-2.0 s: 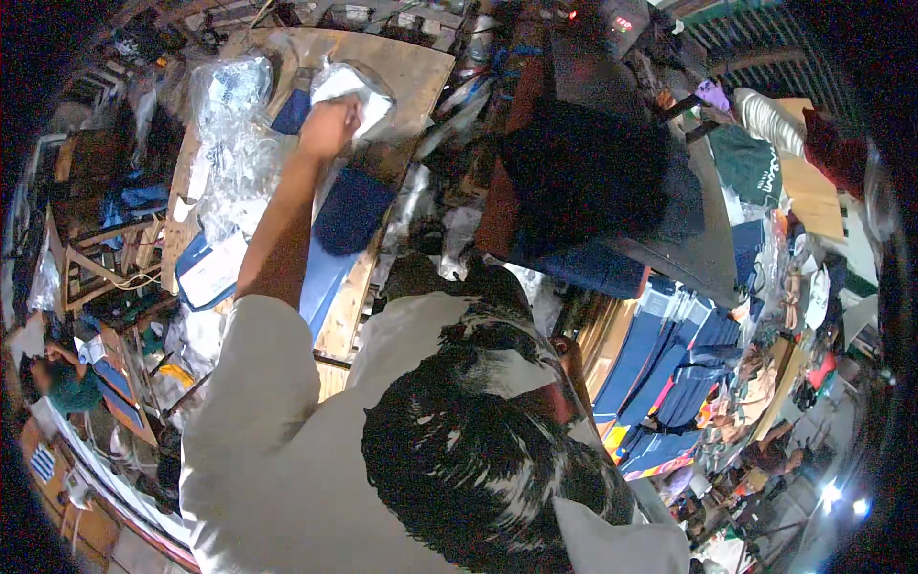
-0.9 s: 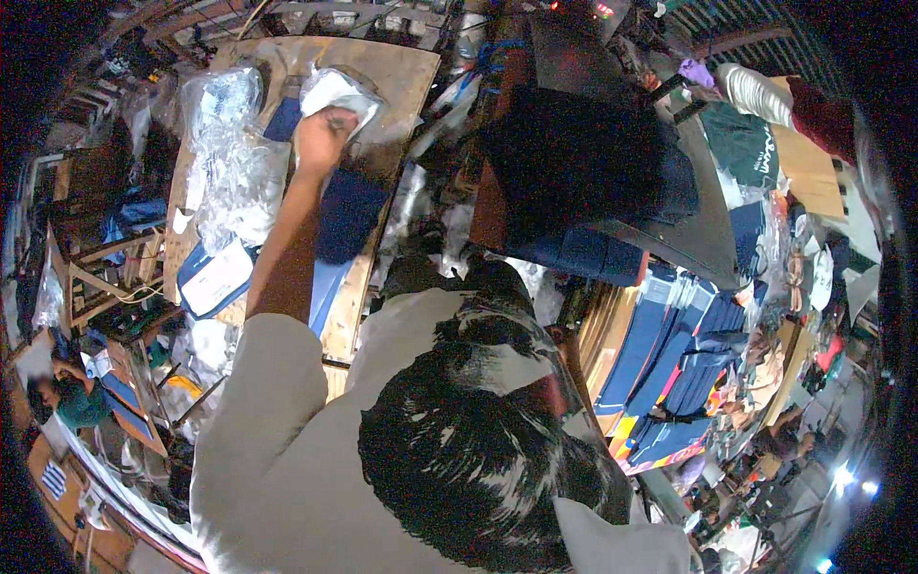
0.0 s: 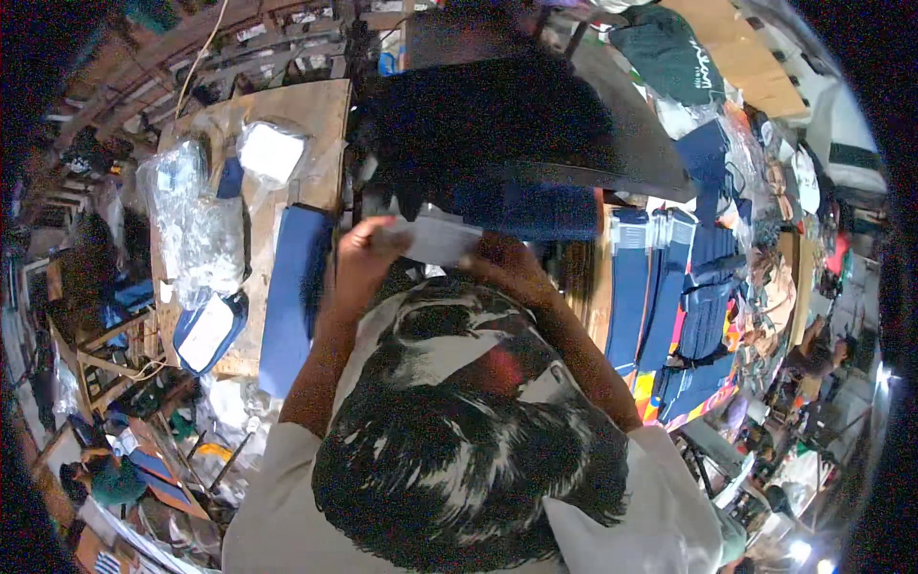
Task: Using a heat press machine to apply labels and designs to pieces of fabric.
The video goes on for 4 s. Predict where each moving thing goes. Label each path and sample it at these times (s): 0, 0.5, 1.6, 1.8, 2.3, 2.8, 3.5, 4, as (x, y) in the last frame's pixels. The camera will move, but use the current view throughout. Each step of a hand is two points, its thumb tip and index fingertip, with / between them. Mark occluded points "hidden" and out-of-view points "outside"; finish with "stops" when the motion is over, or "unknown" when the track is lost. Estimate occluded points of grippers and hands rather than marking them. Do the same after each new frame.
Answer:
clear transfer label with white text: (445, 241) (531, 203) (541, 146) (542, 139) (550, 148) (549, 149) (556, 154) (561, 157)
clear transfer label with white text: (435, 240) (474, 201) (476, 189) stops
clear transfer label with white text: (427, 240) (471, 204) (466, 189) stops
left hand: (404, 240)/(397, 225) (454, 200)/(453, 170) (532, 182)/(520, 162) (546, 184)/(543, 155) (547, 188)/(545, 153) (546, 189)/(547, 156) (553, 183)/(549, 150) (558, 188)/(559, 153)
right hand: (467, 266)/(465, 257) (555, 208)/(552, 197) (561, 149)/(559, 151) (564, 152)/(573, 145) (572, 165)/(578, 154) stops

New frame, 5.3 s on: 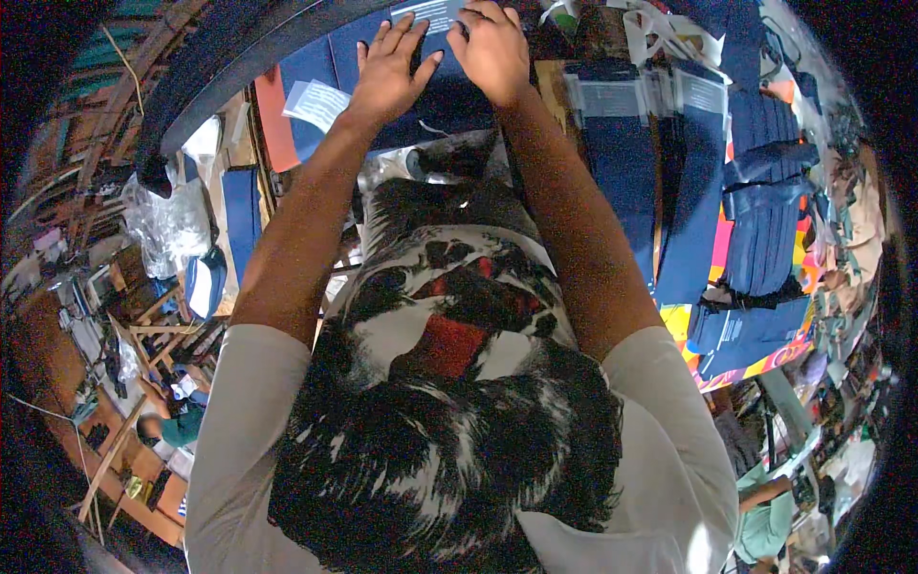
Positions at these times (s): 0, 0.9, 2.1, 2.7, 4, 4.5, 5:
clear transfer label with white text: (317, 103) (317, 103) (317, 103) (322, 100) (364, 43) (358, 45) (366, 40)
left hand: (441, 59)/(427, 22) (440, 58)/(425, 20) (406, 30)/(392, 25) (329, 126)/(307, 103) (332, 75)/(317, 78) (355, 76)/(333, 70) (394, 74)/(376, 42)
right hand: (459, 26)/(466, 12) (459, 25)/(465, 14) (462, 34)/(474, 30) (341, 128)/(362, 86) (383, 41)/(387, 45) (380, 33)/(393, 36) (391, 38)/(409, 31)

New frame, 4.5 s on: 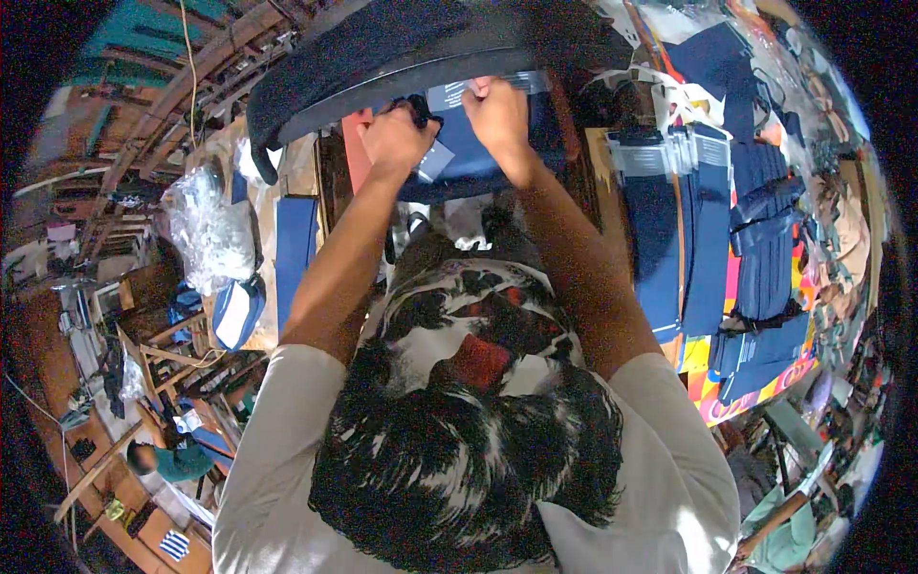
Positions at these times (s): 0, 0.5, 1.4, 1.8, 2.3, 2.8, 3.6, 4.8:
clear transfer label with white text: (450, 95) (454, 92) (468, 82) (470, 83) (464, 82) (477, 81) (460, 88) (460, 88)
clear transfer label with white text: (433, 158) (433, 158) (433, 158) (433, 158) (433, 158) (433, 158) (406, 143) (388, 129)
left hand: (434, 125)/(411, 116) (471, 128)/(456, 96) (468, 125)/(457, 91) (469, 125)/(458, 91) (464, 120)/(456, 91) (467, 97)/(457, 83) (406, 163)/(386, 144) (377, 147)/(379, 142)
right hand: (467, 88)/(476, 93) (472, 95)/(485, 91) (471, 128)/(473, 105) (472, 129)/(474, 105) (473, 119)/(474, 102) (475, 116)/(480, 103) (416, 167)/(443, 137) (427, 107)/(426, 107)

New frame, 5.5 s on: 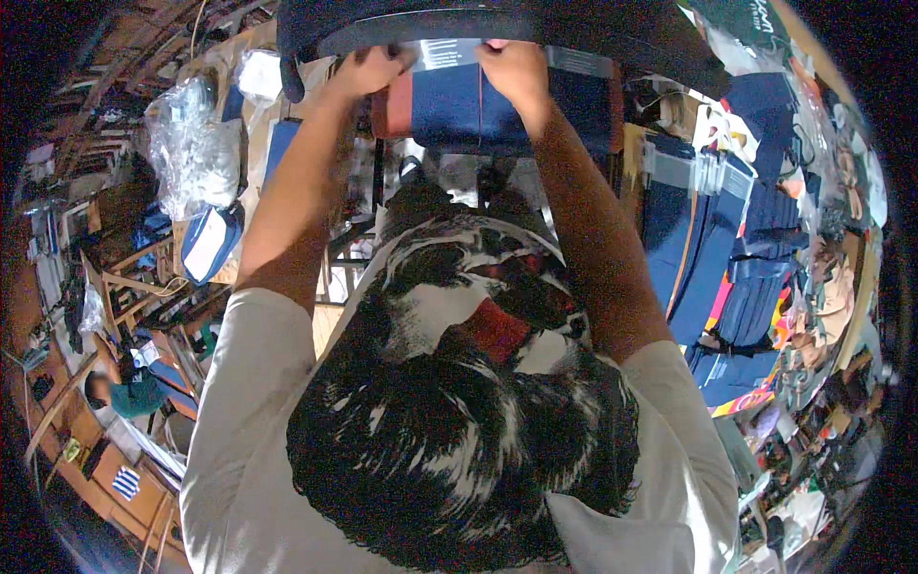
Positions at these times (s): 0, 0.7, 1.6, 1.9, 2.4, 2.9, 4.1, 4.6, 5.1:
black heat press lid with cloth-wrapped handle: (495, 14) (495, 14) (495, 14) (495, 14) (495, 14) (495, 14) (495, 14) (495, 14) (431, 70)
left hand: (415, 54)/(409, 42) (465, 85)/(458, 50) (450, 88)/(453, 49) (451, 88)/(452, 49) (452, 89)/(452, 49) (454, 88)/(453, 47) (455, 114)/(443, 102) (422, 233)/(415, 227) (370, 283)/(357, 286)
right hand: (472, 43)/(481, 45) (477, 65)/(487, 66) (455, 91)/(460, 80) (459, 91)/(462, 72) (457, 90)/(463, 68) (457, 92)/(463, 69) (796, 84)/(756, 27) unknown

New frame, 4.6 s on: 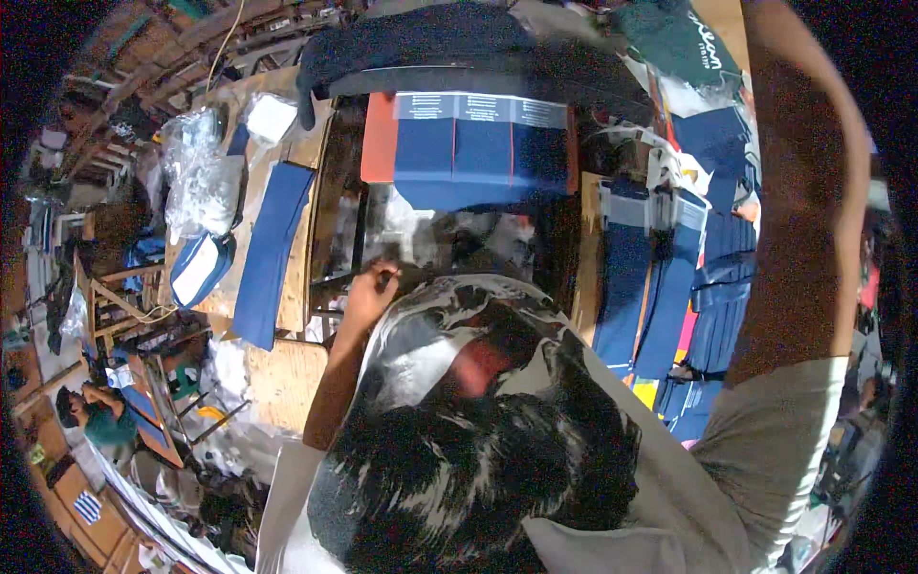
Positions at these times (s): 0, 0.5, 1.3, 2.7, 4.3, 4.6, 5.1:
black heat press lid with cloth-wrapped handle: (473, 50) (443, 109) (470, 116) (473, 104) (481, 103) (468, 100) (479, 100)
left hand: (398, 279)/(391, 274) (347, 329)/(335, 331) (354, 338)/(345, 329) (361, 328)/(345, 321) (362, 336)/(351, 332) stops

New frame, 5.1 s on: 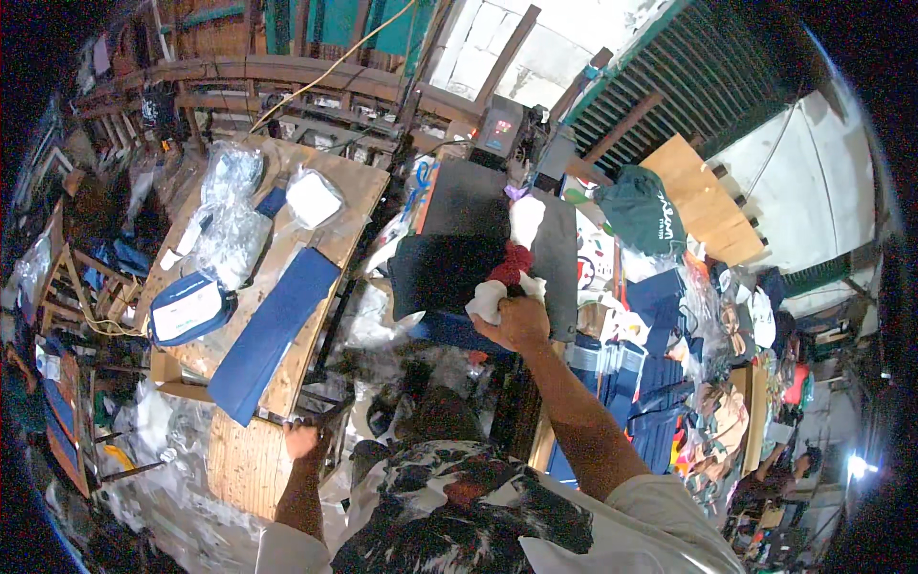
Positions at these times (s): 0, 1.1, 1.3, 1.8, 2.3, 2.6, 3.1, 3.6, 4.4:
clear transfer label with white text: hidden hidden hidden hidden hidden hidden (451, 249) (446, 249) (410, 305)
navy fabric strip: (438, 329) hidden hidden hidden hidden hidden (449, 284) (446, 302) (432, 350)
black heat press lid with cloth-wrapped handle: (492, 255) (494, 259) (472, 256) (470, 275) (471, 260) (486, 256) (525, 203) (518, 209) (518, 209)
left hand: (321, 430)/(310, 427) (412, 352)/(405, 350) (467, 273)/(463, 262) (462, 290)/(456, 276) (463, 284)/(458, 273) (457, 284)/(450, 279) (417, 332)/(397, 318) (413, 293)/(405, 300) (410, 319)/(425, 322)
right hand: (474, 320)/(506, 318) (475, 328)/(503, 321) (460, 334)/(491, 327) (471, 347)/(495, 343) (502, 341)/(526, 334) (518, 338)/(550, 310) (666, 45)/(687, 45) (680, 132)/(697, 109) (437, 396)/(439, 383)

